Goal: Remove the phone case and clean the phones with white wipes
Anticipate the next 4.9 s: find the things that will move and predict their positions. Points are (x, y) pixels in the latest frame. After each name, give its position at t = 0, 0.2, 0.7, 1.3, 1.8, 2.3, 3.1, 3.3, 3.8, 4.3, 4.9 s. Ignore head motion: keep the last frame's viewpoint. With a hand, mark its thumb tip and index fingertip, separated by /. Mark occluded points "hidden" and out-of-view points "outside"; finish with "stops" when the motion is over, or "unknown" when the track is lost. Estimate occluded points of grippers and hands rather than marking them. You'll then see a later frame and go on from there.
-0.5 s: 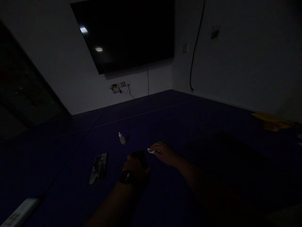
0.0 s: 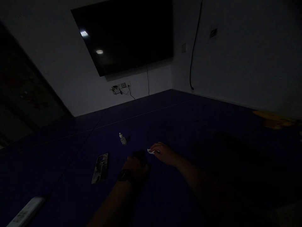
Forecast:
black smartphone: (141, 160) (141, 161) (143, 174) (147, 175) (148, 179) (146, 180) (147, 181) (146, 182) stops
white wipe: (151, 151) (151, 151) (150, 147) (147, 150) (147, 156) (146, 157) (147, 157) (145, 160) (143, 165) (143, 166) (142, 169)
right hand: (155, 153)/(148, 154) (155, 153)/(148, 153) (149, 151)/(146, 145) (149, 149)/(145, 148) (147, 160)/(140, 156) (147, 160)/(140, 159) (146, 158)/(140, 157) (147, 162)/(139, 161) (145, 167)/(138, 165) (147, 170)/(137, 169) (147, 171)/(136, 166)

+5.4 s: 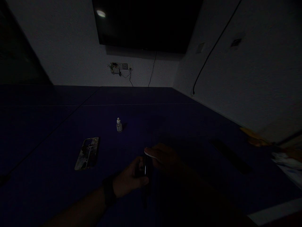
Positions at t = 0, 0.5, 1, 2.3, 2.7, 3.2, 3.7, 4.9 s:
black smartphone: (145, 177) (144, 176) (144, 176) (144, 174) (144, 173) (145, 174) (146, 175) (145, 171)
white wipe: (150, 154) (149, 162) (149, 154) (149, 154) (148, 162) (148, 163) (148, 154) (148, 162)
right hand: (153, 159)/(145, 152) (152, 164)/(143, 159) (152, 159)/(144, 153) (153, 159)/(144, 153) (152, 166)/(144, 160) (151, 164)/(142, 161) (151, 159)/(144, 154) (151, 163)/(142, 160)

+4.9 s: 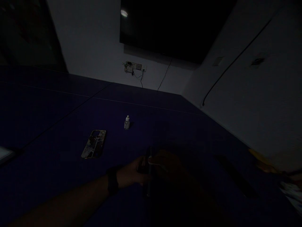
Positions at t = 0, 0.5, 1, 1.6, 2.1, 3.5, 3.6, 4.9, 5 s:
black smartphone: (148, 172) (148, 172) (149, 171) (148, 171) (148, 170) (148, 169) (147, 167) (147, 164) (147, 164)
white wipe: (154, 163) (154, 154) (154, 152) (154, 154) (153, 161) (153, 158) (152, 165) (152, 163) (153, 161)
left hand: (154, 180)/(153, 165) (154, 180)/(153, 165) (154, 179)/(153, 164) (154, 178)/(154, 164) (155, 176)/(153, 162) (154, 175)/(154, 164) (153, 173)/(153, 162) (152, 177)/(154, 157) (151, 175)/(154, 154)
right hand: (156, 165)/(148, 161) (156, 159)/(149, 154) (156, 156)/(148, 152) (156, 159)/(147, 154) (155, 163)/(146, 160) (155, 161)/(146, 157) (154, 167)/(145, 164) (156, 168)/(147, 163) (156, 165)/(148, 159)

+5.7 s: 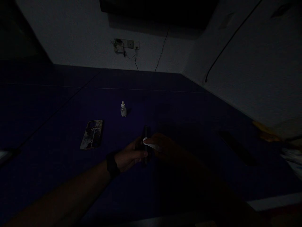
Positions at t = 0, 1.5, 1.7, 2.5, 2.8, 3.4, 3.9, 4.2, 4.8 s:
white wipe: (151, 144) (149, 146) (150, 156) (151, 163) (149, 152) (149, 156) (148, 168) (148, 164) (147, 170)
right hand: (153, 151)/(143, 142) (154, 154)/(142, 145) (154, 159)/(141, 153) (153, 166)/(141, 162) (153, 160)/(141, 152) (151, 162)/(140, 157) (149, 168)/(140, 165) (149, 165)/(140, 161) (149, 170)/(139, 166)

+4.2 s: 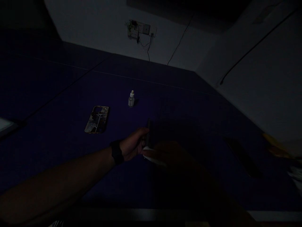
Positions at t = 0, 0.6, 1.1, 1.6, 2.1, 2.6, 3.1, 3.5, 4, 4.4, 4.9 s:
black smartphone: (148, 139) (149, 139) (148, 141) (150, 145) (150, 147) (151, 146) (150, 148) (150, 149) (150, 147) (150, 147) (151, 145)
white wipe: (152, 158) (151, 164) (152, 154) (158, 143) (160, 136) (164, 132) (164, 131) (159, 148) (163, 134) (164, 132) (157, 154)
left hand: (151, 130)/(153, 139) (152, 130)/(152, 139) (152, 131)/(152, 140) (152, 131)/(156, 140) (153, 134)/(158, 140) (158, 152)/(157, 135) unknown
right hand: (153, 159)/(144, 154) (153, 163)/(143, 159) (154, 157)/(144, 150) (159, 147)/(149, 137) (162, 142)/(152, 130) (162, 135)/(156, 125) (162, 135)/(155, 125) (157, 149)/(148, 138) (160, 140)/(152, 129) (161, 135)/(155, 124) (157, 155)/(146, 146)

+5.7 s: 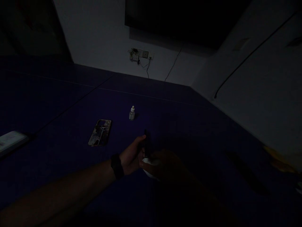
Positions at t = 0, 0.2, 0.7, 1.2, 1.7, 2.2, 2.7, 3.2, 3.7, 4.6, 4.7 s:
black smartphone: (147, 149) (148, 148) (151, 155) (153, 163) (151, 162) (151, 162) (152, 161) (152, 162) stops
white wipe: (150, 168) (152, 170) (165, 169) (169, 160) (166, 163) (166, 164) (162, 151) (165, 171) (166, 165) (167, 160) (165, 168)
left hand: (146, 136)/(151, 151) (147, 135)/(153, 154) (154, 176)/(152, 133) (156, 183)/(158, 151) (156, 181)/(158, 154) (155, 183)/(158, 155) (156, 185)/(160, 148) (155, 183)/(158, 156) (155, 185)/(159, 156) stops
right hand: (147, 169)/(140, 167) (152, 169)/(143, 166) (159, 174)/(156, 157) (160, 173)/(158, 148) (163, 168)/(155, 151) (165, 170)/(156, 154) (159, 147)/(154, 151) (163, 178)/(153, 162) (164, 172)/(156, 155) (164, 166)/(153, 152) (164, 174)/(153, 158)

